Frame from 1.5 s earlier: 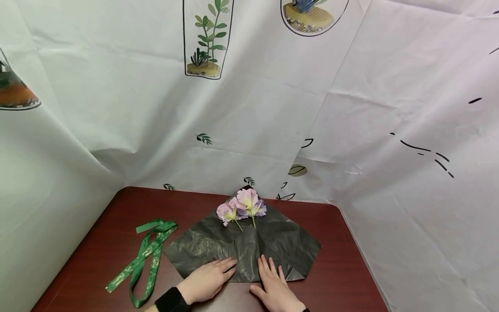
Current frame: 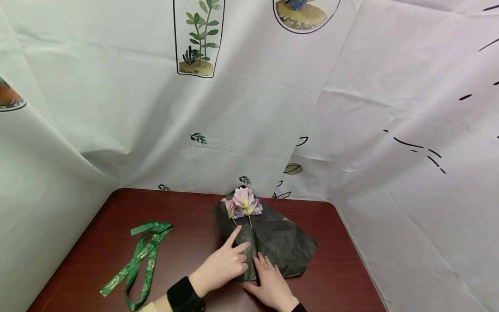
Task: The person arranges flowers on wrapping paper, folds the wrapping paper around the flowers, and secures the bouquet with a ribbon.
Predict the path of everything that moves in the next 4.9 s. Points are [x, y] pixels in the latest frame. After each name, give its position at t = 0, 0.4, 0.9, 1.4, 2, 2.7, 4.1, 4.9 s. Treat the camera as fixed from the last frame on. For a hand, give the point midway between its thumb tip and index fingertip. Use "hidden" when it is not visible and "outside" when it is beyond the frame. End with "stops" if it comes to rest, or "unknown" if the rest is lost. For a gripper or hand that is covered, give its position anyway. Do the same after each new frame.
left hand: [241, 270] [254, 268] [255, 268] [255, 265] [255, 252] [237, 241] [239, 234] [235, 237]
right hand: [247, 273] [242, 272] [243, 266] [246, 264] [246, 264] [246, 261] [251, 265] [249, 271]

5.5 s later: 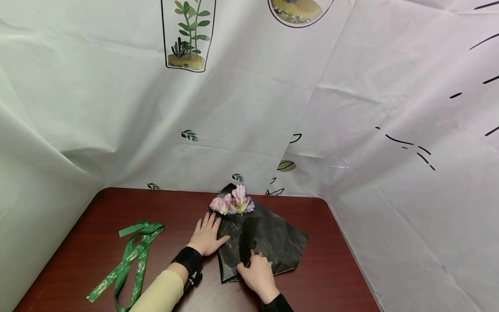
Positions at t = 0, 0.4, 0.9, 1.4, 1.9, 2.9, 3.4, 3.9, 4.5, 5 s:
left hand: [224, 230] [229, 233] [242, 250] [244, 260] unknown
right hand: [245, 271] [249, 266] [255, 253] [256, 260] [257, 260] [264, 250] [266, 245] [257, 246] stops

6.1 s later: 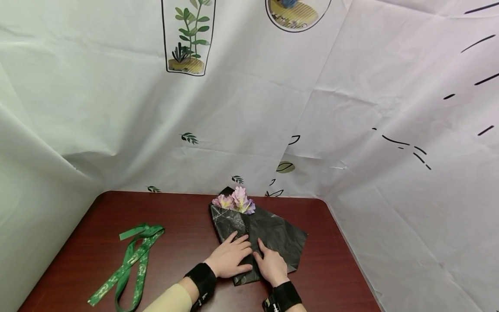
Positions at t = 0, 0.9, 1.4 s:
right hand: [257, 249] [259, 248] [303, 258]

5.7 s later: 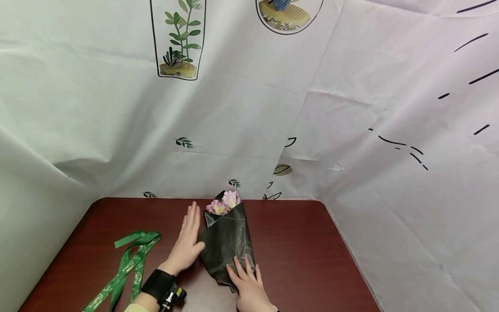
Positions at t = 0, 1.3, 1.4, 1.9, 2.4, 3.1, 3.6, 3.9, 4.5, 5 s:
left hand: [203, 231] [239, 273] stops
right hand: [234, 285] [238, 233] [239, 228] [237, 215] [238, 221] [240, 257] [243, 262] [243, 243] [240, 220] [239, 215]

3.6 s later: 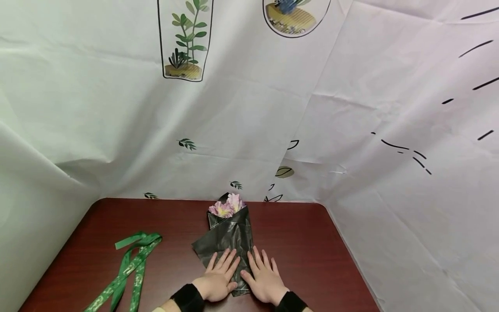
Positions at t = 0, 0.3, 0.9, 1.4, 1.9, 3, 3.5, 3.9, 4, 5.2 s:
left hand: [241, 276] [241, 276] [241, 276] [241, 278] [242, 278] [241, 277] [246, 275] [248, 290] [248, 296] [249, 301]
right hand: [245, 265] [245, 245] [242, 222] [241, 217] [241, 217] [248, 284] [248, 289] [249, 290] [249, 289] [251, 234]

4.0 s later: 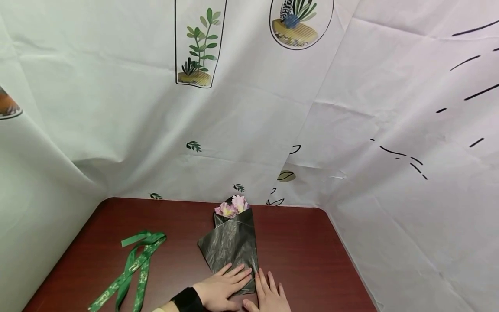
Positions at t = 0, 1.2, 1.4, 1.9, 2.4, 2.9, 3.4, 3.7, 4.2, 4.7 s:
left hand: [249, 296] [250, 301] [250, 301] [250, 301] [250, 301] [247, 302] [240, 307] stops
right hand: [250, 290] [252, 236] [251, 230] [251, 224] [247, 276] [251, 281] [251, 281] [250, 279] [257, 252] [243, 260]

